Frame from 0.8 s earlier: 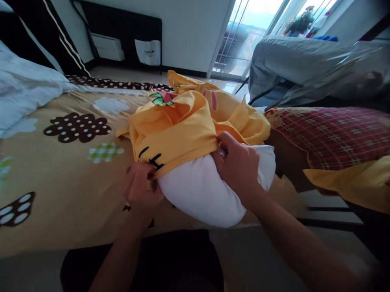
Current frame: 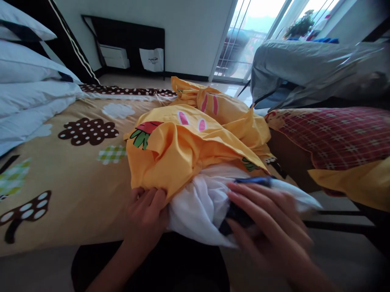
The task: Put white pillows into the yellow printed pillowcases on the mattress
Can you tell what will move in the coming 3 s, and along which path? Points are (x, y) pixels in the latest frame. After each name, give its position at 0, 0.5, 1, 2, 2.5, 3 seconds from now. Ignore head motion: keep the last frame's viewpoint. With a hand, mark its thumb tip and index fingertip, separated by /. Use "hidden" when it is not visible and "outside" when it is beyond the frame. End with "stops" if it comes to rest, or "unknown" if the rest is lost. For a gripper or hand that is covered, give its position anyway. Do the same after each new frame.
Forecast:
white pillow with navy band: (216, 203) (206, 212) (196, 222) (196, 216) (171, 187) (186, 201)
yellow printed pillowcase with "Hi": (180, 150) (178, 151) (180, 131) (180, 132) (193, 120) (180, 146)
left hand: (159, 193)/(164, 204) (138, 222)/(142, 232) (202, 158)/(208, 146) (186, 164)/(175, 172) (185, 141)/(175, 155) (171, 191)/(184, 190)

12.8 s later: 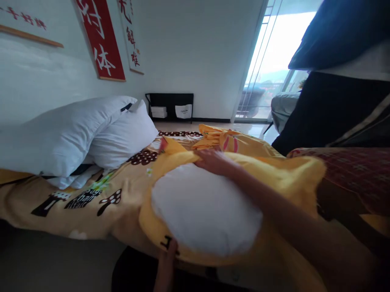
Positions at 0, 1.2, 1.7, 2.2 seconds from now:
white pillow with navy band: (204, 207) (200, 196) (200, 195) (226, 187)
yellow printed pillowcase with "Hi": (262, 219) (242, 210) (235, 218) (218, 221)
right hand: (192, 161)/(193, 157) (186, 219)/(177, 196) (182, 214)/(173, 195) (192, 196)/(180, 192)

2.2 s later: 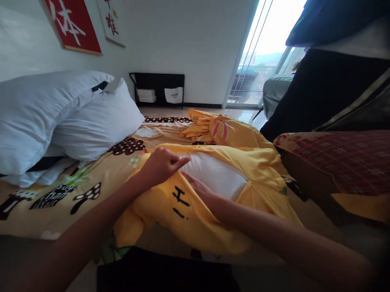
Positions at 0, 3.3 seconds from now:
white pillow with navy band: (212, 177) (181, 175)
yellow printed pillowcase with "Hi": (201, 215) (196, 203)
left hand: (186, 159)/(167, 173) (130, 183)/(130, 190)
right hand: (175, 188)/(162, 185) (226, 163)/(216, 156)

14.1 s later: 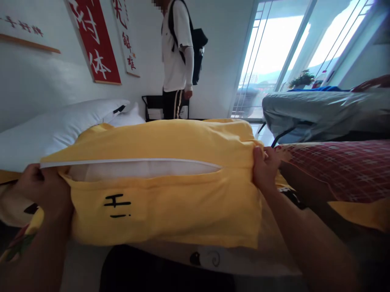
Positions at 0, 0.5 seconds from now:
white pillow with navy band: (146, 170) (181, 173)
yellow printed pillowcase with "Hi": (165, 195) (184, 198)
left hand: (53, 164)/(53, 174) (138, 177)/(138, 181)
right hand: (257, 145)/(259, 156) (229, 176)/(233, 177)

